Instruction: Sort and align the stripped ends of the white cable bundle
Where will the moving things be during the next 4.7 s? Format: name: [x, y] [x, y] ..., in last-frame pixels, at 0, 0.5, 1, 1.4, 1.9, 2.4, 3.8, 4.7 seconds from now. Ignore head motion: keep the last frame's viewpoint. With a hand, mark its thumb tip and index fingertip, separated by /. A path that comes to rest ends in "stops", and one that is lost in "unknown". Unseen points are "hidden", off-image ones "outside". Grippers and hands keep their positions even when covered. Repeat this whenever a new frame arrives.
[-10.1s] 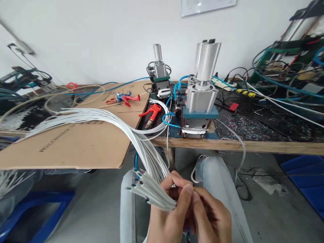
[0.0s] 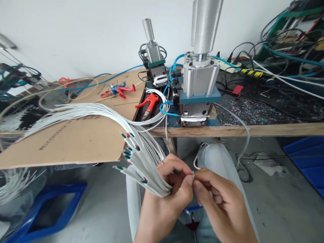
white cable bundle: [147, 150] [143, 151] [144, 154] [145, 150] [146, 146] [145, 145] [144, 148] [140, 140]
single white cable: [193, 179] [192, 201] [192, 204] [194, 205] [194, 206] [194, 204] [189, 199] [194, 189]
left hand: [191, 176]/[193, 184] [190, 180]/[191, 188] [189, 185]/[189, 188] [185, 191]/[187, 190] [190, 180]/[182, 189] [192, 177]/[188, 191] [188, 173]/[185, 182] [193, 165]/[189, 180]
right hand: [193, 183]/[189, 193] [192, 187]/[188, 204] [189, 189]/[195, 213] [191, 191]/[199, 214] [191, 187]/[198, 214] [191, 185]/[182, 203] [190, 181]/[183, 203] unknown

